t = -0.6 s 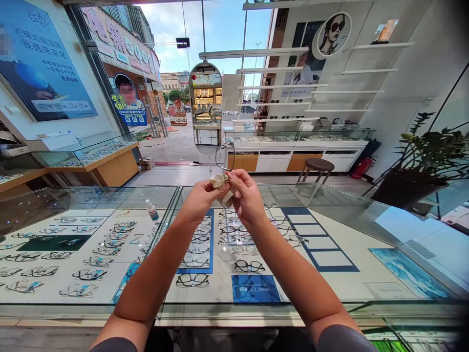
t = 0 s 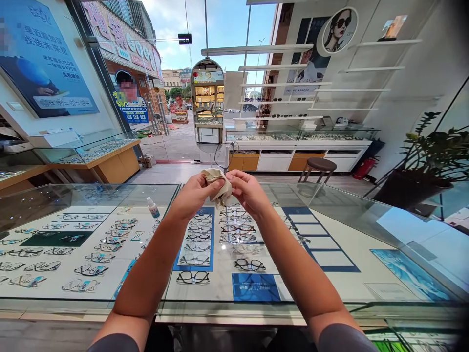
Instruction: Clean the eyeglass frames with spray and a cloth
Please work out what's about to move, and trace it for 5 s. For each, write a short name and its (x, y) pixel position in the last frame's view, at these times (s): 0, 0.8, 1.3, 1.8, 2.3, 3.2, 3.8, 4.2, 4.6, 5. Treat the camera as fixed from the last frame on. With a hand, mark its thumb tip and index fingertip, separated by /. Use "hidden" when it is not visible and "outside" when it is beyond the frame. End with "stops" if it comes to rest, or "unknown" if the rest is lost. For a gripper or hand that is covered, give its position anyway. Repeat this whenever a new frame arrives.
beige cleaning cloth: (218, 185) (219, 182) (223, 189) (226, 190) (218, 188) hidden (195, 205) (196, 213) (203, 217) (203, 217)
dark rectangular eyeglasses: (226, 168) (227, 168) (227, 175) (227, 174) (245, 163) (280, 149) (278, 150) (273, 151) (262, 156) (247, 174)
left hand: (229, 181)/(224, 181) (229, 181)/(224, 178) (228, 174)/(231, 181) (230, 175)/(230, 184) (213, 181)/(211, 184) (182, 170)/(180, 172) (188, 186)/(182, 190) (192, 195)/(185, 199) (192, 182)/(185, 190) (212, 175)/(206, 178)
right hand: (226, 176)/(227, 179) (227, 175)/(226, 175) (228, 173)/(225, 174) (229, 172)/(228, 176) (250, 161)/(246, 163) (285, 147)/(276, 148) (282, 149)/(267, 149) (278, 150)/(268, 151) (269, 155)/(264, 159) (247, 174)/(248, 182)

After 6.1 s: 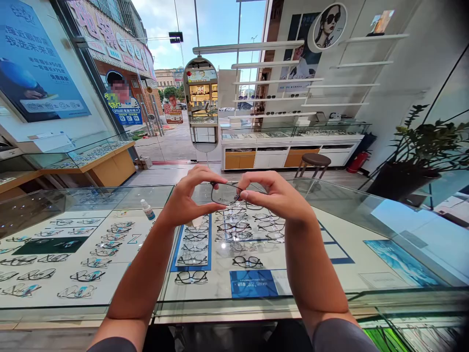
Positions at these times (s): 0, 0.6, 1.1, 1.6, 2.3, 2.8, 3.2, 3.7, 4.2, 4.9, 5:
dark rectangular eyeglasses: (238, 193) (219, 164) (221, 159) (218, 158) (254, 182) (255, 181) (258, 184) (259, 187) (261, 189) stops
left hand: (226, 209)/(227, 182) (207, 183)/(197, 157) (209, 174)/(191, 149) (210, 174)/(190, 152) (239, 192)/(228, 169) (239, 192)/(227, 169) (239, 193)/(229, 170) (241, 198)/(230, 171) (242, 201)/(230, 174) (244, 203)/(230, 173) (244, 205)/(229, 173)
right hand: (237, 194)/(242, 201) (244, 176)/(246, 155) (240, 173)/(245, 150) (221, 198)/(229, 208) (222, 170)/(219, 170) (221, 171)/(219, 172) (224, 172)/(222, 172) (223, 172)/(218, 171) (223, 174)/(219, 172) stops

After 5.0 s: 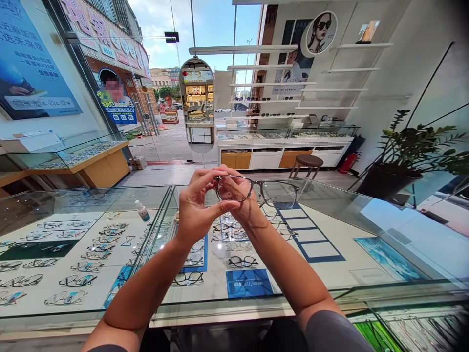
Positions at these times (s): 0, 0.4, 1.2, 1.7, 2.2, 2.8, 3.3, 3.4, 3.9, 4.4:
dark rectangular eyeglasses: (257, 190) (257, 189) (260, 193) (257, 190) (259, 190) (232, 176) (208, 164) (210, 165) (217, 170) (217, 166)
left hand: (240, 205)/(226, 173) (240, 206)/(225, 173) (242, 211)/(229, 176) (239, 207)/(226, 175) (239, 208)/(226, 174) (219, 194)/(202, 164) (191, 185)/(169, 153) (193, 186)/(170, 155) (202, 192)/(180, 157) (208, 186)/(186, 153)
right hand: (221, 175)/(215, 172) (218, 176)/(214, 175) (220, 175)/(216, 178) (220, 176)/(213, 172) (220, 177)/(215, 174) (221, 170)/(217, 174) (240, 189)/(253, 188) (247, 182)/(259, 159) (237, 185)/(245, 157) (237, 179)/(242, 152)

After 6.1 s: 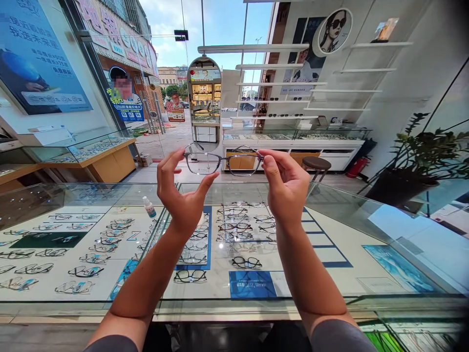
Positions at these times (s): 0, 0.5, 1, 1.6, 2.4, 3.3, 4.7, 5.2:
dark rectangular eyeglasses: (223, 162) (220, 167) (225, 164) (223, 164) (222, 165) (221, 198) (267, 207) hidden
left hand: (216, 174)/(184, 151) (216, 176)/(183, 152) (221, 175)/(191, 152) (221, 176)/(187, 151) (215, 178)/(184, 148) (222, 184)/(228, 187) (213, 211)/(209, 207) (213, 211)/(208, 207)
right hand: (266, 158)/(257, 152) (262, 166)/(258, 156) (267, 159)/(256, 158) (255, 160)/(251, 161) (264, 161)/(259, 162) (233, 197)/(225, 194) (265, 208)/(263, 209) (265, 203)/(263, 202)

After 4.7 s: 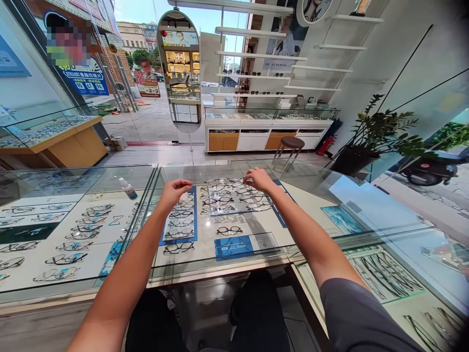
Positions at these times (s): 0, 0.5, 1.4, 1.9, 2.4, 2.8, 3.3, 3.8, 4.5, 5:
dark round eyeglasses: hidden hidden (218, 176) (203, 189) (196, 191) stops
left hand: (196, 187)/(191, 185) (195, 187)/(191, 185) (203, 188)/(201, 188) (203, 190)/(204, 191) (202, 191)/(201, 193) stops
right hand: (245, 183)/(244, 184) (245, 178)/(243, 178) (221, 177)/(217, 176) (210, 188)/(205, 185) (204, 191)/(205, 192) (208, 193)/(206, 197) stops

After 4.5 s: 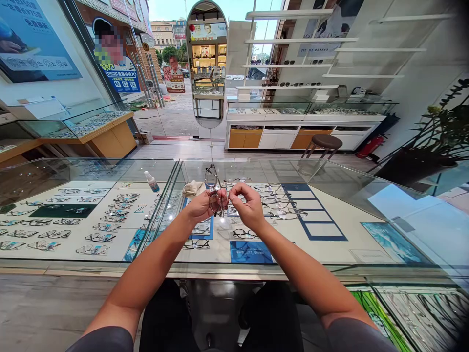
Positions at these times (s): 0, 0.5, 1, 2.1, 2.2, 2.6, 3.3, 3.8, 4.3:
dark round eyeglasses: (218, 192) (219, 191) (219, 192) (211, 183) (217, 185) (226, 190) (241, 189) (245, 180) (231, 185)
left hand: (225, 194)/(220, 197) (223, 195)/(221, 195) (223, 197)/(224, 198) (218, 186)/(216, 186) (222, 189)/(220, 188) (230, 197)/(226, 194) (212, 180)/(210, 181) (202, 173)/(202, 176) (222, 183)/(221, 181)
right hand: (230, 196)/(232, 200) (228, 196)/(229, 201) (230, 199)/(232, 203) (225, 213)/(226, 212) (227, 196)/(227, 197) (228, 191)/(229, 195) (242, 187)/(244, 190) (249, 177)/(251, 180) (237, 185)/(238, 188)

